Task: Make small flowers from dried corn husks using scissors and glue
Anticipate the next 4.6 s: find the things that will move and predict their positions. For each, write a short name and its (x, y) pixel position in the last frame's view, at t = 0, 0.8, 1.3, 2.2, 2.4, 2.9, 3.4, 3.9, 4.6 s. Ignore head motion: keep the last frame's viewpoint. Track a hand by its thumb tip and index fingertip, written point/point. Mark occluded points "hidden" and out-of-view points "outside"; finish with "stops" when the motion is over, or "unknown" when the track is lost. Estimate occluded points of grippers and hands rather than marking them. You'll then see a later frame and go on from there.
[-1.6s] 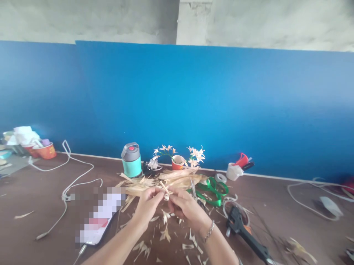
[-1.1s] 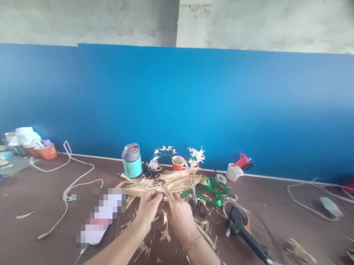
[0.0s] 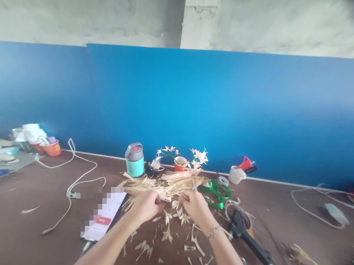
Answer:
small folded corn husk piece: (168, 199) (172, 194) (180, 187) (167, 190) (166, 193) (169, 191) (168, 191) (176, 188) (196, 187)
left hand: (160, 207)/(158, 210) (168, 204)/(168, 203) (165, 198)/(173, 194) (168, 192)/(167, 197) (165, 194)/(164, 200) (167, 193)/(165, 200) (167, 193)/(164, 202) (171, 198)/(172, 200) (158, 191)/(158, 199)
right hand: (184, 197)/(187, 206) (173, 199)/(177, 207) (178, 191)/(182, 199) (170, 198)/(165, 201) (172, 204)/(163, 188) (182, 196)/(178, 180) (173, 198)/(165, 192) (178, 192)/(180, 197) (204, 192)/(197, 189)

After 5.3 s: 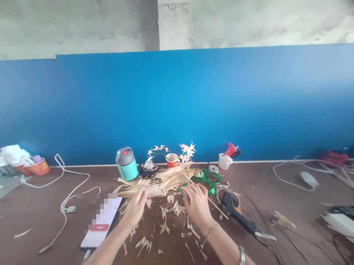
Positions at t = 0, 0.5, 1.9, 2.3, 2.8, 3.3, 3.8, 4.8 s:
large tapered corn husk: (141, 191) (141, 191) (141, 191) (141, 191) (141, 191) (141, 191) (141, 191) (146, 183)
left hand: (149, 189)/(149, 200) (148, 198)/(149, 202) (141, 196)/(146, 195) (141, 197)/(147, 196) (125, 188)/(139, 198) (136, 190)/(142, 193) (143, 197)/(147, 189) (135, 192)/(141, 200)
right hand: (189, 193)/(181, 191) (192, 191)/(187, 187) (185, 207)/(182, 208) (188, 204)/(185, 207) (188, 201)/(184, 205) (195, 208)/(180, 204) (193, 198)/(182, 190) (178, 180)/(176, 183)

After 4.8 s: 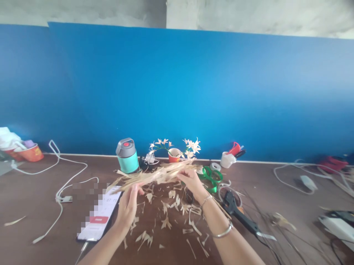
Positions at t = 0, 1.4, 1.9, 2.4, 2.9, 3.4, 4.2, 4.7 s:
large tapered corn husk: (148, 178) (142, 179) (142, 179) (142, 179) (142, 176) (146, 163) stops
narrow corn husk strip: hidden hidden hidden hidden hidden (121, 171) (162, 174) (164, 170)
left hand: (135, 187)/(142, 195) (112, 183)/(130, 174) (139, 191)/(151, 185) (130, 194)/(133, 190) (132, 190)/(132, 196) (134, 171)/(135, 172) (160, 181)/(160, 183) (160, 184)/(160, 187)
right hand: (180, 176)/(177, 179) (144, 214)/(143, 217) (140, 219)/(137, 226) (141, 215)/(144, 220) (152, 204)/(150, 212) (158, 193)/(155, 199) (165, 175)/(161, 182) (164, 182)/(166, 187)

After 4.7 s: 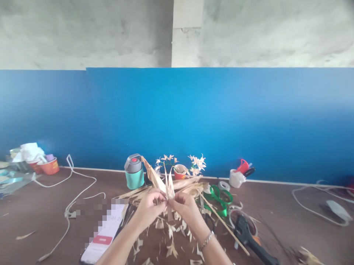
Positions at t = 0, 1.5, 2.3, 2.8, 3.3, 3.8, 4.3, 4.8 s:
narrow corn husk strip: (169, 188) (171, 191) (168, 202) (176, 189) (169, 198) (168, 194) (170, 197) (170, 201)
left hand: (165, 203)/(165, 206) (157, 194)/(158, 202) (163, 206)/(168, 210) (155, 190)/(155, 198) (169, 208)/(173, 214) (170, 203)/(171, 208) (167, 204)/(168, 208) (165, 207)/(169, 211)
right hand: (169, 200)/(171, 206) (190, 195)/(187, 199) (177, 203)/(174, 207) (207, 195)/(204, 203) (173, 195)/(170, 203) (170, 198)/(166, 197) (173, 202)/(170, 205) (174, 205)/(172, 209)

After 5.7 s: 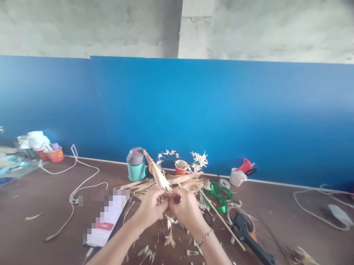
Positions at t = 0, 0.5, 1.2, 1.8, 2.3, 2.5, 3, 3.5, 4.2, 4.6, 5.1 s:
narrow corn husk strip: (169, 194) (170, 195) (181, 186) (169, 189) (169, 186) (168, 186) (162, 184) (166, 188) (167, 191) (167, 192) (167, 194)
left hand: (164, 202)/(168, 205) (166, 202)/(169, 206) (164, 195)/(165, 202) (165, 192)/(169, 196) (164, 187)/(166, 187) (164, 187)/(166, 188) (165, 191)/(168, 181) (164, 187)/(166, 192) (167, 190)/(166, 199) (168, 190)/(162, 201) (169, 189)/(164, 200)
right hand: (174, 202)/(171, 204) (176, 204)/(174, 210) (200, 188)/(198, 191) (172, 191)/(168, 189) (173, 188)/(170, 191) (172, 188)/(172, 189) (173, 187)/(173, 194) (166, 193)/(167, 195) (165, 195)/(166, 202) (164, 196)/(164, 204) (163, 200)/(164, 202)

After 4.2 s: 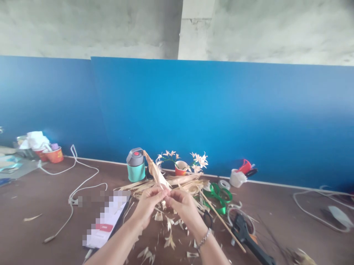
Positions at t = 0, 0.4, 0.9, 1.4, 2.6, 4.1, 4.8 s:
narrow corn husk strip: (167, 192) (167, 193) (167, 195) (166, 196) (165, 200) (169, 192) (162, 187)
left hand: (167, 191)/(166, 200) (168, 191)/(162, 202) (169, 190)/(164, 201) (165, 188)/(166, 188) (167, 190)/(161, 200) (168, 192)/(170, 193) (165, 188)/(165, 195)
right hand: (165, 196)/(166, 204) (164, 197)/(164, 205) (163, 201)/(164, 203) (170, 201)/(167, 212) (170, 206)/(168, 211) (169, 193)/(172, 203) (174, 187)/(170, 204)

